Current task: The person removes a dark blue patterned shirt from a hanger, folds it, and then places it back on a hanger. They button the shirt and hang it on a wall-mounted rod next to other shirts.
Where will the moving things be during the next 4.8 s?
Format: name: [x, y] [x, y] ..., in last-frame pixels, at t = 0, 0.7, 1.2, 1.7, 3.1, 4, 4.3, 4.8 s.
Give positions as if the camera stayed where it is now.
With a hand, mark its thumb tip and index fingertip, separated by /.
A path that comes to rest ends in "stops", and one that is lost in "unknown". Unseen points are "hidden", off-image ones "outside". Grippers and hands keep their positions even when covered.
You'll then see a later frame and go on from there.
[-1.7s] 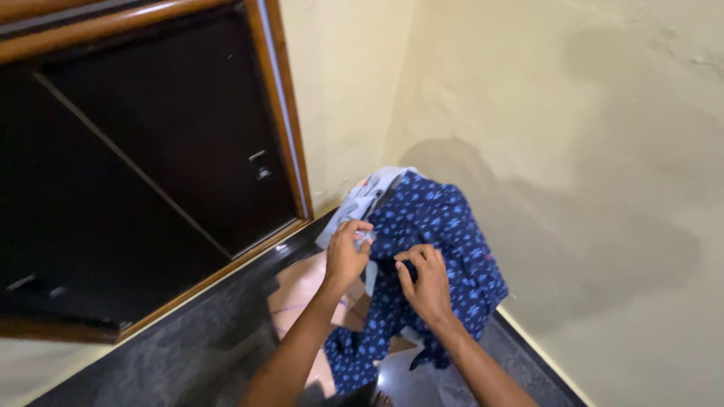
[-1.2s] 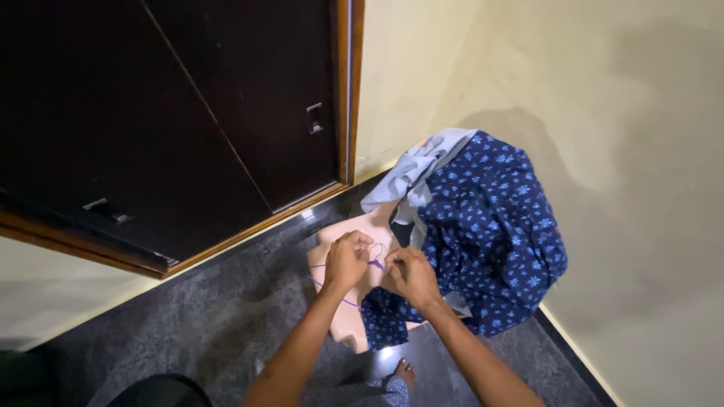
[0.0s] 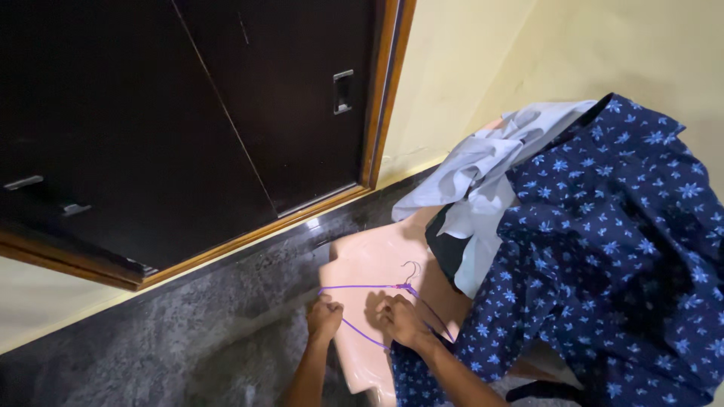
purple wire hanger: [379, 311] [363, 279] [449, 226] [597, 227] outside outside outside outside
dark blue floral shirt: [600, 254] [600, 254] [600, 254] [600, 254] [600, 254] [539, 278] [523, 282] [567, 273]
left hand: [341, 300]/[330, 293] [350, 265]/[354, 255] [433, 231]/[440, 220] [393, 203]/[362, 176] [657, 143]/[660, 159] [510, 173]/[484, 181] [489, 209]/[486, 209] [526, 192]/[554, 161]
right hand: [381, 318]/[380, 309] [379, 293]/[382, 273] [419, 246]/[413, 210] [654, 158]/[586, 129] outside outside outside outside

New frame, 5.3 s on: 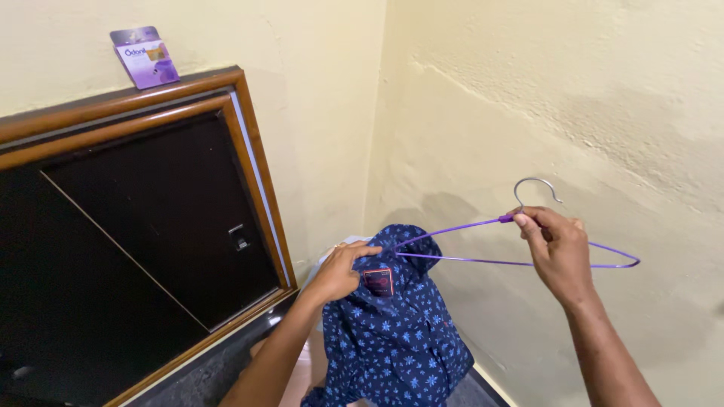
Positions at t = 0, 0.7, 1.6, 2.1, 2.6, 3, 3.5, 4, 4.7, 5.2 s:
purple wire hanger: [511, 241] [449, 265] [463, 261] [462, 264] [472, 280] [471, 292] outside [521, 397] outside outside
dark blue floral shirt: [393, 322] [405, 333] [410, 329] [425, 335] [434, 357] [418, 406] outside outside outside outside
left hand: [351, 276]/[379, 249] [409, 254]/[435, 212] [441, 246]/[441, 225] [439, 266]/[429, 261] [434, 267]/[428, 253] [426, 291]/[421, 273] [443, 385]/[438, 366] outside/[467, 387] outside outside
right hand: [515, 215]/[513, 214] [444, 251]/[447, 249] [454, 258]/[453, 250] [462, 255]/[460, 248] [551, 265]/[542, 258] [648, 328]/[609, 312] [511, 387]/[521, 359] outside outside outside

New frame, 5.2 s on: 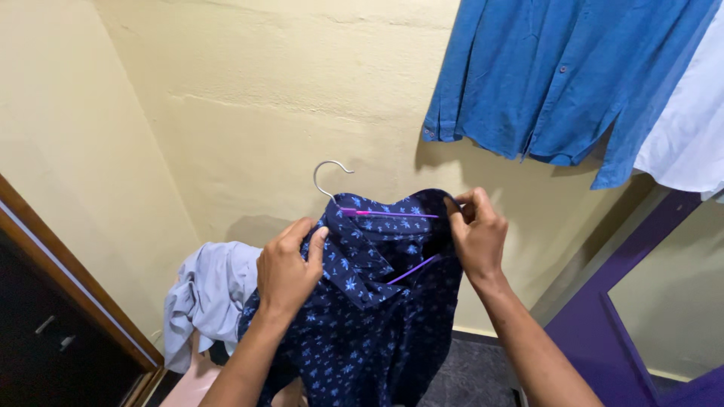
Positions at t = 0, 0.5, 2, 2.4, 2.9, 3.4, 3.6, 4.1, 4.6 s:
purple wire hanger: [356, 232] [378, 223] [363, 208] [374, 196] [389, 215] [376, 219] [369, 215] [383, 223] [381, 226]
left hand: [324, 229]/[318, 226] [356, 221]/[347, 219] [374, 220]/[357, 215] [383, 256]/[380, 197] [374, 242]/[396, 216] [378, 242]/[362, 225] [370, 224]/[355, 216] [394, 250]/[376, 235] [381, 244]/[372, 226]
right hand: [450, 203]/[458, 205] [395, 213]/[405, 210] [364, 261]/[385, 237] [395, 236]/[391, 229] [383, 245]/[390, 235] [392, 251]/[398, 236] [404, 243]/[409, 242] [396, 244]/[394, 240] [403, 241]/[390, 244]

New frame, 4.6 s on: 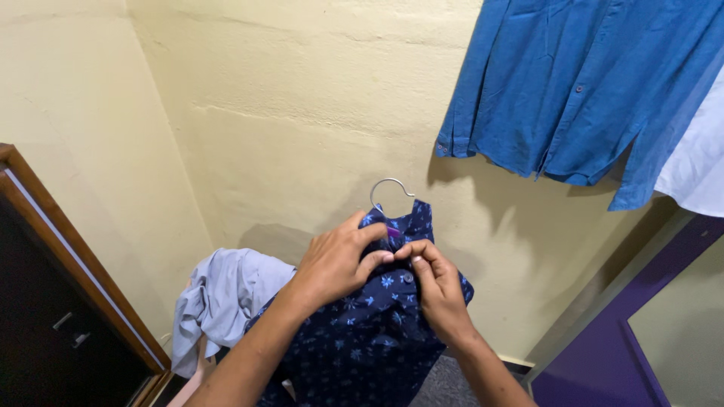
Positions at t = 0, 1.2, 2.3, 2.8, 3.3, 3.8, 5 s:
purple wire hanger: [391, 240] [373, 243] [381, 249] [383, 258] [378, 255] [382, 256] [384, 261]
dark blue floral shirt: [368, 324] [363, 329] [367, 332] [369, 337] stops
left hand: [391, 258]/[383, 239] [384, 282]/[357, 265] [385, 266]/[382, 262] [388, 276]/[381, 274] [383, 273]/[375, 272] [383, 275]/[377, 274] [380, 292]/[378, 288]
right hand: [413, 256]/[400, 259] [398, 280]/[401, 253] [403, 273]/[402, 275] [401, 275]/[399, 275] [396, 279]/[395, 276] [396, 281]/[394, 279] [386, 302]/[380, 265]

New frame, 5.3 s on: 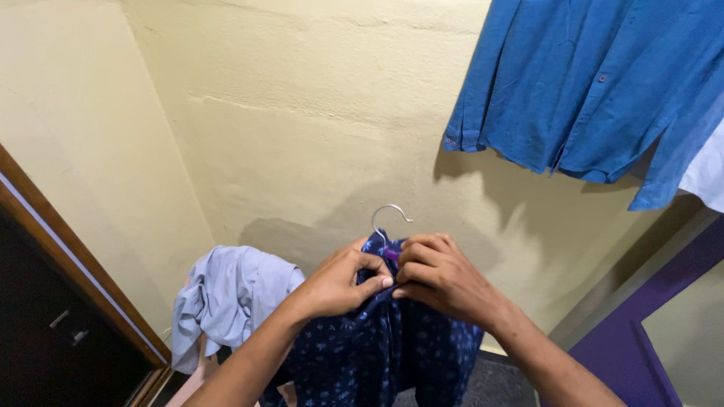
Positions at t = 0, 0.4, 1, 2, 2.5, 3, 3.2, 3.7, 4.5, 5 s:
purple wire hanger: [390, 260] [385, 256] [389, 249] [395, 250] [399, 256] [395, 255] [399, 257] [407, 255] [406, 260] [409, 268]
dark blue floral shirt: [376, 343] [370, 335] [366, 331] [369, 335] [374, 332] [393, 339] [396, 342] [408, 344] [399, 342] [402, 334]
left hand: [389, 285]/[385, 282] [385, 278]/[381, 276] [392, 274]/[387, 269] [393, 288]/[389, 275] [389, 291]/[388, 275] [393, 287]/[392, 274] [396, 290]/[394, 278] [398, 288]/[392, 276] [400, 290]/[394, 279] [400, 296]/[396, 287]
right hand: [397, 300]/[403, 283] [417, 284]/[405, 279] [406, 293]/[402, 279] [403, 282]/[403, 274] [406, 283]/[406, 273] [408, 279]/[409, 267] [415, 286]/[415, 275] [417, 272]/[420, 267] [426, 296]/[429, 253] [451, 283]/[458, 266]

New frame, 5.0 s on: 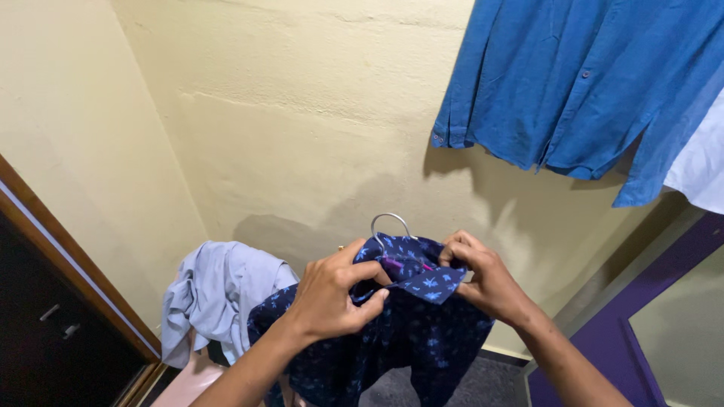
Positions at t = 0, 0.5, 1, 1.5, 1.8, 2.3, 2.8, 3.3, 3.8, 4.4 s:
purple wire hanger: [393, 268] [397, 269] [392, 272] [386, 276] [383, 281] [364, 271] [357, 270] [350, 284] [340, 272] [349, 206]
dark blue floral shirt: [387, 333] [385, 344] [385, 347] [379, 351] [371, 351] [377, 340] [384, 341] [370, 347] [340, 347] [359, 296]
left hand: [384, 296]/[380, 286] [379, 273]/[384, 262] [385, 268]/[387, 260] [393, 278]/[387, 267] [393, 281]/[384, 273] [369, 264]/[361, 259] [360, 265]/[359, 246] [357, 266]/[351, 260] [371, 245]/[349, 241] [325, 176]/[321, 144]
right hand: [438, 283]/[445, 265] [435, 289]/[446, 274] [427, 290]/[435, 275] [422, 294]/[427, 279] [418, 293]/[420, 278] [416, 282]/[414, 253] [431, 281]/[427, 270] [422, 310]/[432, 304] [411, 299]/[421, 307] [421, 222]/[422, 215]

